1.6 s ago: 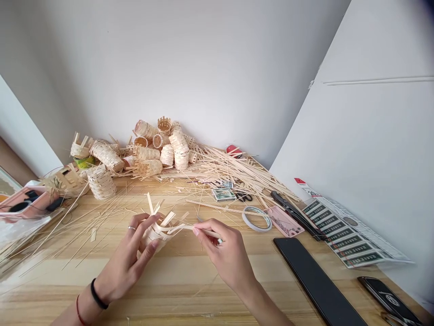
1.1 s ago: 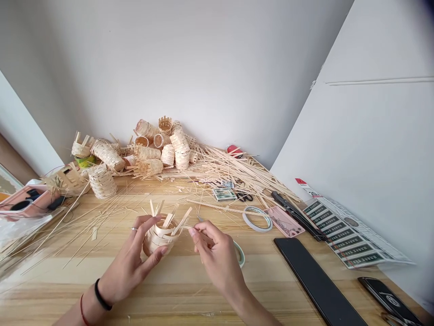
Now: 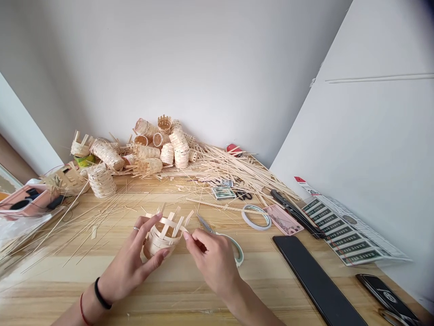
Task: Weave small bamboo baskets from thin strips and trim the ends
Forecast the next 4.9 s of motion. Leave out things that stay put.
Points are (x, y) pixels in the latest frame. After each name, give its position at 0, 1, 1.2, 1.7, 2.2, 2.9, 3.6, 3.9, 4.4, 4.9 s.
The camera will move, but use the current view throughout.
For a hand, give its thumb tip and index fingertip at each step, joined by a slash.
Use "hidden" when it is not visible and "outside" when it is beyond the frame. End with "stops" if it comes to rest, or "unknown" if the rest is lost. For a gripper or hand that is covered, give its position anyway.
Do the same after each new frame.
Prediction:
flat bamboo weaving strip: (171, 224) (172, 225) (172, 226) (171, 227) (172, 228) (172, 217) (170, 208) (160, 217) (154, 221) (150, 225)
left hand: (161, 246)/(160, 215) (163, 250)/(158, 217) (162, 250)/(158, 216) (161, 248)/(158, 220) (162, 250)/(160, 221) (166, 254)/(169, 223) (164, 248)/(169, 223) (164, 241)/(173, 230) (167, 239)/(175, 242) (164, 239)/(169, 240)
right hand: (188, 231)/(199, 254) (188, 233)/(193, 256) (185, 238)/(192, 260) (186, 234)/(192, 253) (189, 231)/(187, 243) (186, 234)/(188, 254) (186, 236)/(185, 245) (182, 241)/(182, 250) stops

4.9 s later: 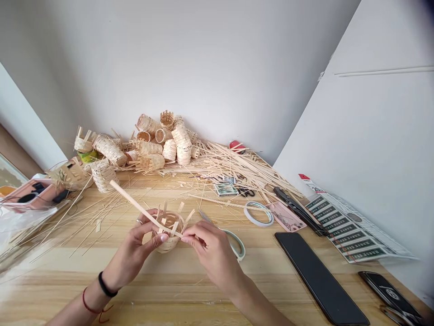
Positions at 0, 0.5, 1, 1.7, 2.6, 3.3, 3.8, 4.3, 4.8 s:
small partly woven bamboo basket: (167, 233) (169, 232) (170, 232) (167, 228) (165, 230) (169, 228) (164, 231) (157, 229) (157, 233)
flat bamboo weaving strip: (153, 220) (150, 219) (156, 223) (153, 221) (151, 226) (156, 220) (166, 210) (164, 212) (157, 225)
left hand: (167, 233)/(171, 235) (166, 233)/(172, 231) (166, 234)/(170, 234) (161, 230)/(165, 226) (157, 227)/(163, 221) (168, 242)/(164, 209) (163, 236)/(162, 217) (159, 233)/(159, 215) (157, 224)/(160, 209)
right hand: (185, 233)/(183, 241) (185, 235)/(183, 242) (187, 233)/(187, 242) (193, 230)/(185, 235) (184, 237)/(178, 244) (191, 230)/(186, 236) (192, 228)/(189, 234) (192, 227)/(190, 232) (187, 237)/(183, 243)

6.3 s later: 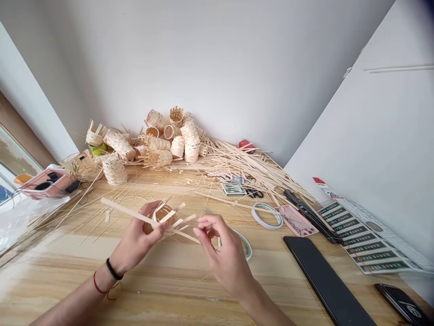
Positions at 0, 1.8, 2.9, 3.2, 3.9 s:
small partly woven bamboo basket: (161, 220) hidden (162, 237) (162, 238) (167, 233)
flat bamboo weaving strip: (152, 222) (159, 217) (159, 237) (161, 239) (166, 233)
right hand: (199, 229)/(197, 224) (196, 229)/(183, 227) (205, 229)/(185, 232) (206, 225)/(191, 227) (203, 226)/(193, 231)

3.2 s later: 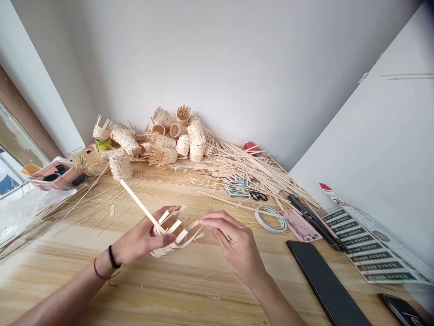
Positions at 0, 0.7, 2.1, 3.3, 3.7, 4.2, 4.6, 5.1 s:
small partly woven bamboo basket: (167, 234) (172, 229) (166, 264) (170, 251) (170, 246) (166, 250) (168, 244) (170, 237)
flat bamboo weaving strip: (166, 235) (171, 229) (161, 252) (168, 241) (168, 238) (162, 242) (160, 238) (165, 234)
left hand: (178, 234)/(182, 207) (168, 214)/(173, 208) (175, 242)/(183, 237) (177, 232)/(183, 223) (174, 223)/(180, 220) (174, 224)/(181, 225) (170, 219)/(180, 220) (171, 219)/(179, 218)
right hand: (211, 224)/(197, 225) (209, 224)/(199, 228) (199, 231)/(193, 234) (208, 228)/(201, 227) (202, 227)/(200, 231) (206, 224)/(200, 224) (199, 230)/(197, 233) (198, 237)/(195, 238)

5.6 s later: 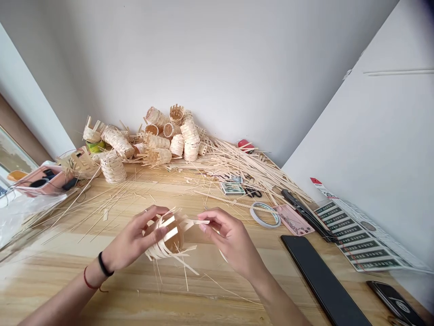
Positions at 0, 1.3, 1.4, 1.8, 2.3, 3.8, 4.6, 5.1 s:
small partly woven bamboo basket: (164, 238) (165, 235) (164, 234) (162, 237) (163, 244) (163, 247) (170, 242) (169, 238)
flat bamboo weaving strip: (161, 237) (160, 235) (160, 232) (165, 234) (167, 237) (169, 242) (167, 259) (168, 253)
left hand: (168, 225)/(172, 217) (160, 213)/(170, 211) (158, 210)/(168, 208) (159, 209)/(170, 211) (162, 214)/(172, 220) (168, 235)/(175, 220) (177, 273)/(175, 225) (180, 260)/(175, 222)
right hand: (200, 224)/(197, 219) (196, 235)/(188, 231) (196, 239)/(189, 232) (189, 246)/(187, 248) (190, 242)/(189, 251) (189, 249)/(182, 253) (183, 255)/(185, 262) (185, 246)/(188, 251)

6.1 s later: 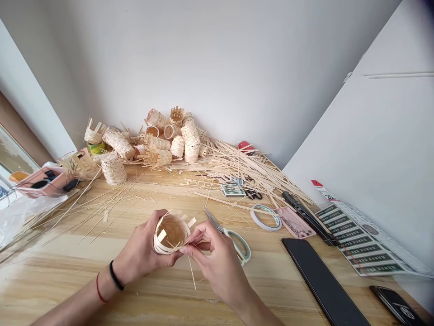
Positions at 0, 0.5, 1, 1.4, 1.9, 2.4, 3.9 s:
small partly woven bamboo basket: (172, 235) (168, 235) (170, 237) (171, 234) (172, 233) (171, 235) (169, 244)
left hand: (180, 250)/(170, 218) (179, 254)/(170, 219) (178, 255)/(173, 220) (180, 247)/(168, 215) (183, 252)/(170, 214) (183, 252)/(171, 213) (163, 226)/(172, 214)
right hand: (183, 244)/(192, 242) (186, 244)/(185, 248) (183, 247)/(185, 250) (185, 243)/(187, 247) (186, 242)/(188, 248) (181, 246)/(188, 251) (184, 242)/(188, 247)

